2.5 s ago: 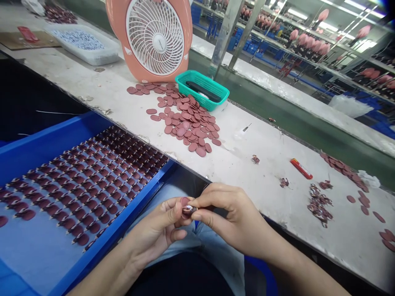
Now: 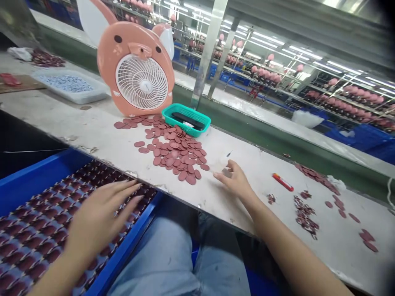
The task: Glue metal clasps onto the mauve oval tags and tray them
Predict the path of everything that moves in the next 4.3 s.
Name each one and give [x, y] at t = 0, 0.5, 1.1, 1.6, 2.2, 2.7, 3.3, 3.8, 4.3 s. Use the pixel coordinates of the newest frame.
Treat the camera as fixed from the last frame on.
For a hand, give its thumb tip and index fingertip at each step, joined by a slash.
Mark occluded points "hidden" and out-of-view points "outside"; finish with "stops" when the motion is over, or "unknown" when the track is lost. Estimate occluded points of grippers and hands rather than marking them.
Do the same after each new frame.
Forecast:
translucent glue bottle: [223, 163] [234, 198] [231, 207] [228, 195] [226, 209] [259, 229] [274, 275] [261, 262] [265, 263]
mauve oval tag: hidden [185, 201] [200, 206] [194, 207] [206, 243] [193, 241] [195, 244] [193, 244] [191, 243]
mauve oval tag: hidden hidden [202, 208] [216, 180] stops
left hand: [152, 198]/[153, 183] [179, 204]/[185, 199] [198, 205]/[191, 204] [190, 205]/[187, 204] [205, 231]/[207, 244] [195, 245]/[196, 228] [204, 255]/[193, 233] [202, 254]/[192, 233] [198, 252]/[190, 232]
right hand: [216, 171]/[224, 163] [227, 199]/[223, 194] [209, 209]/[217, 203] [210, 195]/[215, 189] [207, 227]/[207, 207] [255, 233]/[250, 215] [265, 292]/[256, 250] [268, 282]/[249, 245] [277, 279]/[253, 241]

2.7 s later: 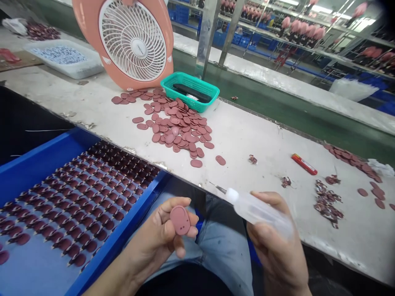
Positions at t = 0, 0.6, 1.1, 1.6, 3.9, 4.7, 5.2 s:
translucent glue bottle: [262, 214] [274, 266] [258, 257] [263, 257] [243, 136] stops
mauve oval tag: [180, 220] [180, 224] [178, 222] [177, 222] hidden hidden [194, 240]
metal clasp: [235, 99] [235, 99] [235, 99] [235, 99] hidden [282, 137] [213, 236]
left hand: [178, 225]/[187, 206] [186, 237]/[181, 211] [185, 235]/[181, 211] [182, 232]/[179, 209] unknown
right hand: [257, 217]/[254, 197] [261, 277]/[256, 234] [263, 277]/[246, 231] [277, 274]/[252, 227] [372, 151]/[369, 146] [303, 134]/[281, 139] [215, 244]/[215, 232]

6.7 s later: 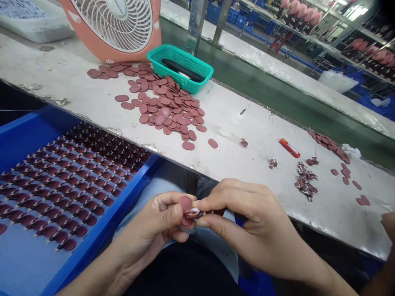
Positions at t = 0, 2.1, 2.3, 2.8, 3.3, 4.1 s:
mauve oval tag: [186, 210] [167, 239] [163, 238] [172, 232] [186, 206] [200, 202]
metal clasp: [194, 213] [171, 258] [170, 259] [182, 254] [187, 211] [206, 201]
left hand: [186, 205]/[191, 208] [170, 260]/[186, 222] [164, 261]/[184, 221] [164, 249]/[176, 216] [186, 199]/[192, 194] [200, 194]/[203, 197]

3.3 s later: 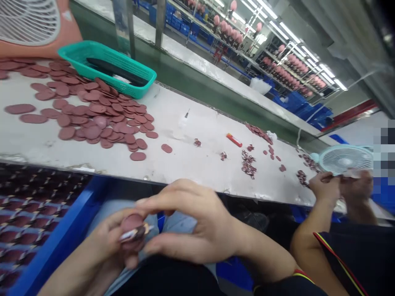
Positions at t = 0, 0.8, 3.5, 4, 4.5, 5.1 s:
translucent glue bottle: [183, 123] [183, 123] [183, 123] [180, 129] [166, 164] [177, 187]
mauve oval tag: [132, 230] [148, 220] hidden hidden hidden hidden
metal clasp: [134, 235] [152, 217] hidden hidden hidden hidden
mauve oval tag: [138, 156] [138, 156] [138, 156] [138, 158] [135, 192] [144, 210]
left hand: [131, 223]/[141, 213] [143, 212]/[155, 212] unknown
right hand: [150, 230]/[150, 188] [158, 222]/[146, 215] [154, 198]/[143, 198] [172, 134]/[179, 129] [147, 177]/[159, 165] [154, 196]/[161, 184]

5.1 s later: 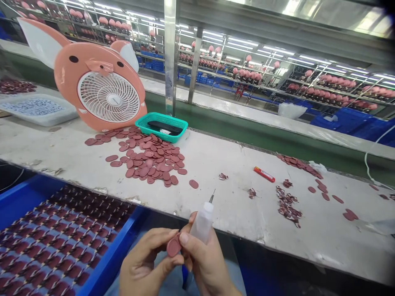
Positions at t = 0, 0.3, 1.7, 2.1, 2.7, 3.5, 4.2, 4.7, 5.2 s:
translucent glue bottle: [202, 226] [206, 232] hidden hidden [229, 277] [219, 164] [210, 159] stops
mauve oval tag: [174, 246] [159, 248] [159, 255] [159, 254] [158, 255] hidden hidden hidden [160, 253]
metal clasp: hidden hidden [183, 138] [183, 138] [183, 138] [183, 138] [210, 152] [222, 158] [204, 207]
left hand: [182, 256]/[175, 238] [168, 245]/[164, 236] [163, 255]/[167, 241] [163, 254]/[167, 242] [162, 257]/[166, 243] unknown
right hand: [183, 232]/[189, 221] [203, 233]/[207, 216] unknown

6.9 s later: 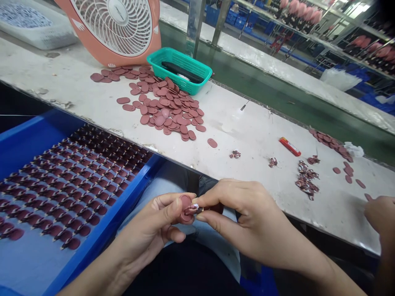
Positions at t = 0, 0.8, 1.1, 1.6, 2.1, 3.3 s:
mauve oval tag: [186, 208] [180, 211] [175, 210] [175, 212] [176, 211] [174, 207]
metal clasp: [193, 210] [176, 216] [173, 212] [169, 218] [172, 218] [168, 212]
left hand: [189, 199]/[193, 202] [184, 202]/[186, 212] [174, 203]/[182, 212] [177, 203]/[183, 207] [178, 201]/[182, 203] [175, 200]/[179, 205]
right hand: [200, 215]/[194, 214] [190, 222]/[183, 220] [185, 244]/[177, 201] [185, 223]/[176, 221] [185, 221]/[180, 222] [180, 216]/[175, 216]

